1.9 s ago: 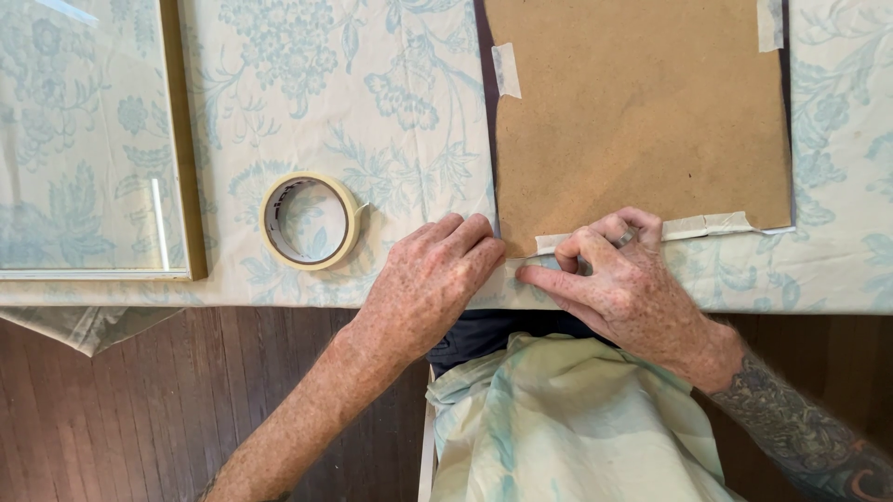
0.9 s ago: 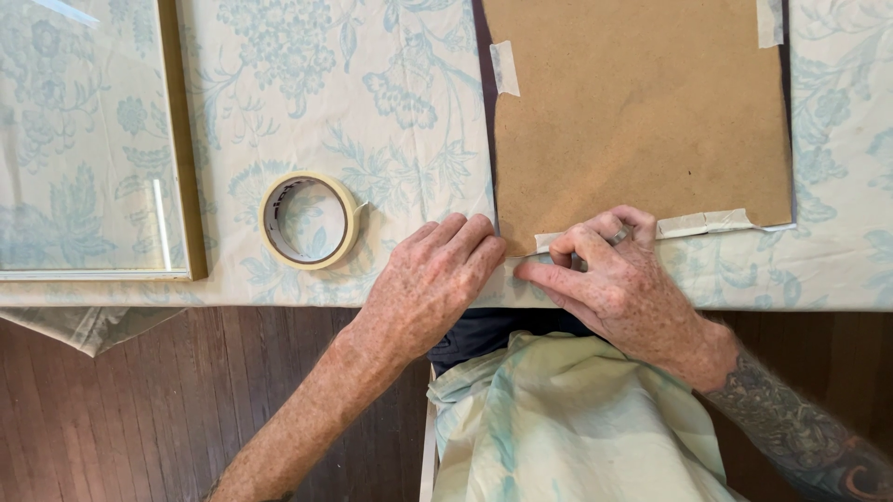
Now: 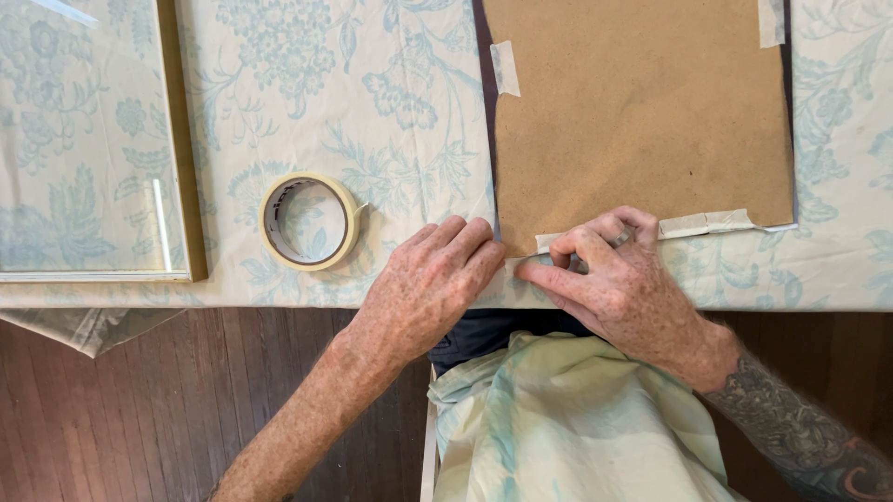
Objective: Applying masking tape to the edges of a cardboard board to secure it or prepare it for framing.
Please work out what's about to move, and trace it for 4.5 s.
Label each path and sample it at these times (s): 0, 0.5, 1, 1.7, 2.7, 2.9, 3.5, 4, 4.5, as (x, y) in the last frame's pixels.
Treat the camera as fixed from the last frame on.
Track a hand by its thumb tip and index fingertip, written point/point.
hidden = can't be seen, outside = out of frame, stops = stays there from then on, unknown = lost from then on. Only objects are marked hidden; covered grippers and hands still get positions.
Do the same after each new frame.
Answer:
short piece of masking tape: (512, 272) (520, 264) (522, 263) hidden (527, 255) (531, 258) (524, 261) (526, 252) (525, 263)
left hand: (486, 260)/(486, 260) (506, 275)/(507, 258) (515, 270)/(500, 269) (517, 260)/(511, 252) (514, 246)/(512, 249) (526, 250)/(514, 244) (494, 260)/(509, 250) (507, 246)/(507, 251) (511, 259)/(506, 256)
right hand: (535, 272)/(520, 267) (540, 271)/(527, 269) (535, 277)/(525, 268) (539, 266)/(531, 261) (545, 262)/(546, 236) (538, 251)/(529, 231) (565, 251)/(526, 224) (532, 245)/(524, 227) (528, 269)/(525, 243)

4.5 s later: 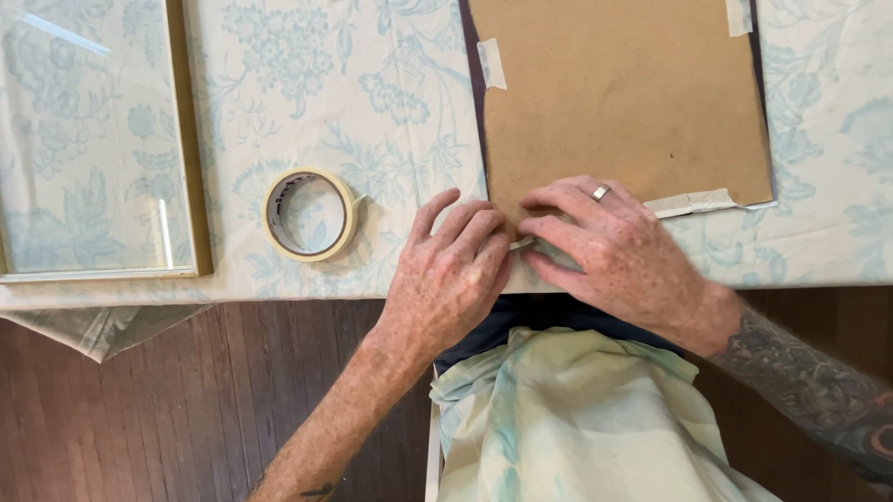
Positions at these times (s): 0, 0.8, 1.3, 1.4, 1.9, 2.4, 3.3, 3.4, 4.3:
left hand: (507, 240)/(502, 238) (506, 230)/(502, 237) (506, 221)/(502, 234) (506, 223)/(504, 227) (508, 221)/(501, 223) (505, 210)/(508, 206) (513, 224)/(510, 191) (517, 225)/(510, 188) (502, 209)/(507, 205)
right hand: (524, 251)/(520, 226) (522, 236)/(526, 219) (525, 229)/(530, 208) (525, 230)/(538, 220) (529, 236)/(541, 222) (530, 238)/(533, 219) (524, 225)/(537, 224) (514, 225)/(542, 227) (541, 238)/(531, 232)

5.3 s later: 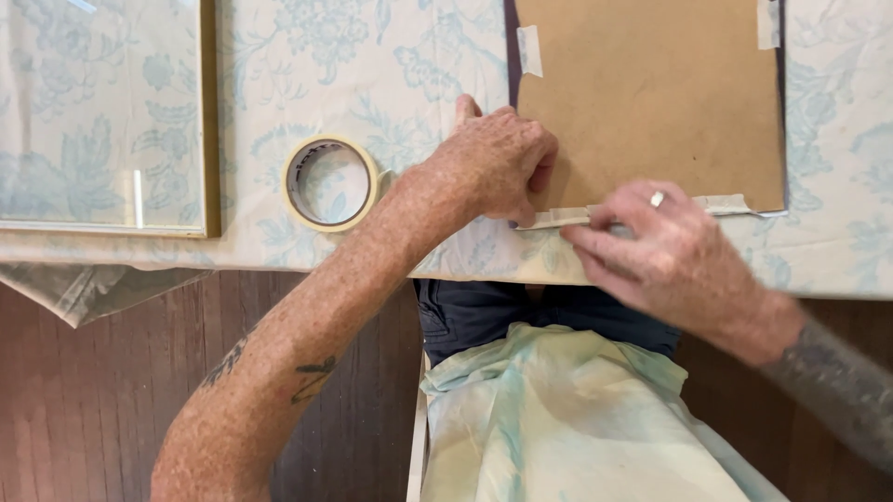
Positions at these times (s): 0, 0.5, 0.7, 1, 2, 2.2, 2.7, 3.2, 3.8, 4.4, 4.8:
roll of masking tape: (331, 183) (331, 183) (331, 183) (331, 183) (331, 183) (331, 183) (331, 183) (331, 183) (331, 183) (349, 195) (423, 246)
left hand: (518, 218)/(530, 196) (522, 226)/(531, 193) (524, 223)/(532, 192) (520, 223)/(532, 192) (575, 278)/(543, 216) (587, 277)/(550, 211) (556, 234)/(555, 206) (525, 219)/(535, 186) (447, 232)/(427, 185) (384, 225)/(379, 194) (455, 288)/(456, 248)
right hand: (581, 250)/(578, 233) (529, 240)/(523, 234) (537, 245)/(533, 234) (526, 241)/(520, 235) (738, 220)/(741, 201) (742, 229)/(747, 201) (843, 217)/(822, 181) (800, 215)/(790, 181) (749, 233)/(759, 196) (544, 232)/(538, 210) (492, 259)/(481, 206)

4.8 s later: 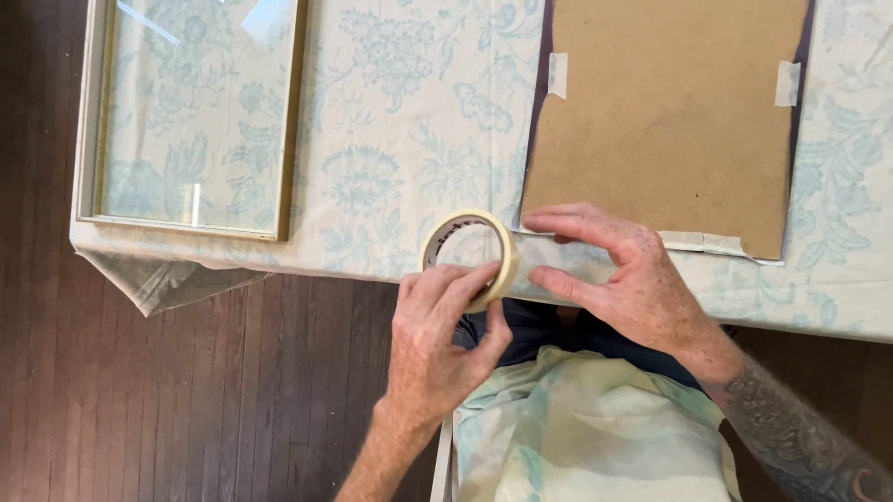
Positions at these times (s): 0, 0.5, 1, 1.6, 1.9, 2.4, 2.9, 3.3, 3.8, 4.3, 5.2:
roll of masking tape: (467, 259) (473, 260) (475, 256) (494, 274) (479, 285) (403, 206) (410, 200) stops
short piece of masking tape: hidden hidden (551, 238) (642, 268) (685, 282) (754, 305) (750, 297) (755, 305) (759, 304) (777, 278) (760, 266)
left hand: (493, 300)/(498, 263) (507, 293)/(501, 230) (519, 275)/(535, 242) (536, 265)/(530, 267) (522, 268)/(526, 278) (450, 210)/(441, 173) (731, 309)/(730, 290) (745, 316)/(744, 294) (770, 304)/(758, 296) (734, 261)/(746, 259) (744, 253)/(739, 253)
right hand: (530, 275)/(522, 227) (536, 262)/(538, 259) (536, 268)/(556, 230) (549, 264)/(553, 256) (551, 291)/(537, 273) (726, 323)/(766, 282) (743, 309)/(736, 299) (753, 315)/(738, 307) (758, 316)/(764, 309) (764, 307)/(768, 295) (776, 280)/(762, 262)

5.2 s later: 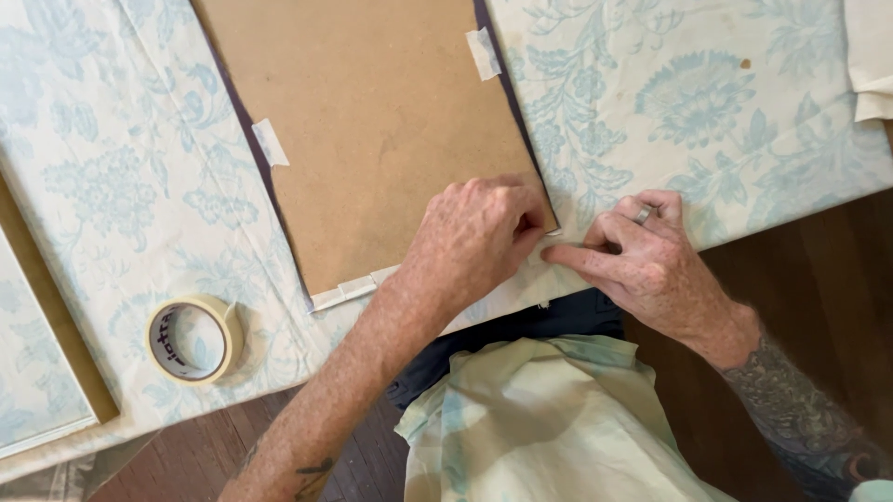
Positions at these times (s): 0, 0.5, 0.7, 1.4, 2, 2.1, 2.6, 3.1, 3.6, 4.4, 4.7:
left hand: (535, 233)/(529, 236) (525, 216)/(528, 211) (527, 221)/(530, 211) (530, 220)/(530, 209) (527, 214)/(529, 213) (527, 214)/(528, 211) (528, 214)/(531, 211) (526, 217)/(530, 211) (538, 260)/(522, 238) (540, 228)/(520, 243) (538, 225)/(519, 248)
right hand: (569, 250)/(543, 244) (577, 242)/(541, 244) (573, 246)/(538, 242) (573, 233)/(537, 236) (574, 237)/(540, 235) (575, 233)/(540, 234) (565, 239)/(541, 238) (567, 238)/(541, 236) (571, 242)/(549, 238) (568, 242)/(542, 227) (568, 237)/(543, 225)

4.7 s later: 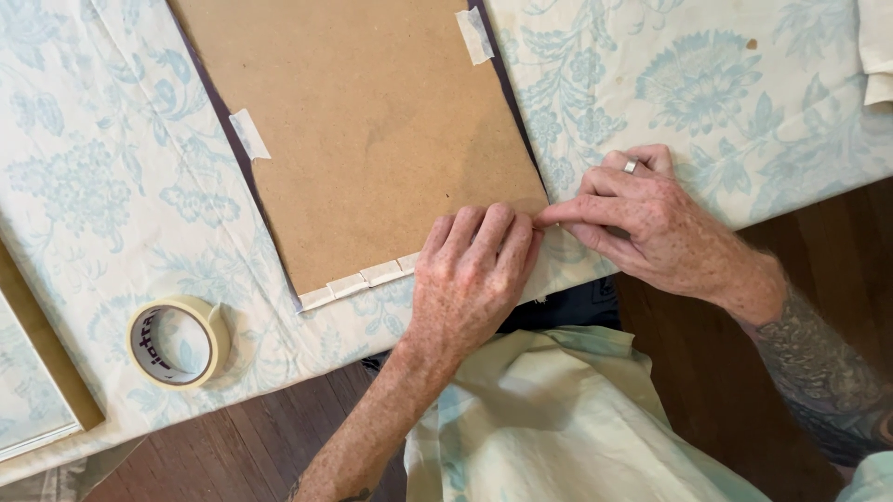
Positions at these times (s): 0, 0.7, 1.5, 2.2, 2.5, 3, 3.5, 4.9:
short piece of masking tape: (314, 298) (314, 298) (314, 298) (314, 298) (314, 298) (314, 298) (314, 298) (256, 330)
short piece of masking tape: hidden (555, 225) (549, 234) (545, 236) (545, 237) (548, 237) (555, 236) (565, 266)
left hand: (534, 218)/(514, 242) (530, 223)/(539, 222) (519, 237)/(532, 243) (525, 240)/(530, 245) (528, 243)/(532, 247) (524, 249)/(537, 235) (540, 240)/(537, 252) (183, 328)/(200, 276)
right hand: (565, 229)/(539, 217) (567, 231)/(560, 208) (581, 196)/(557, 199) (571, 206)/(550, 210) (561, 210)/(551, 205) (554, 217)/(560, 207) (546, 216)/(559, 205) (578, 252)/(578, 203)

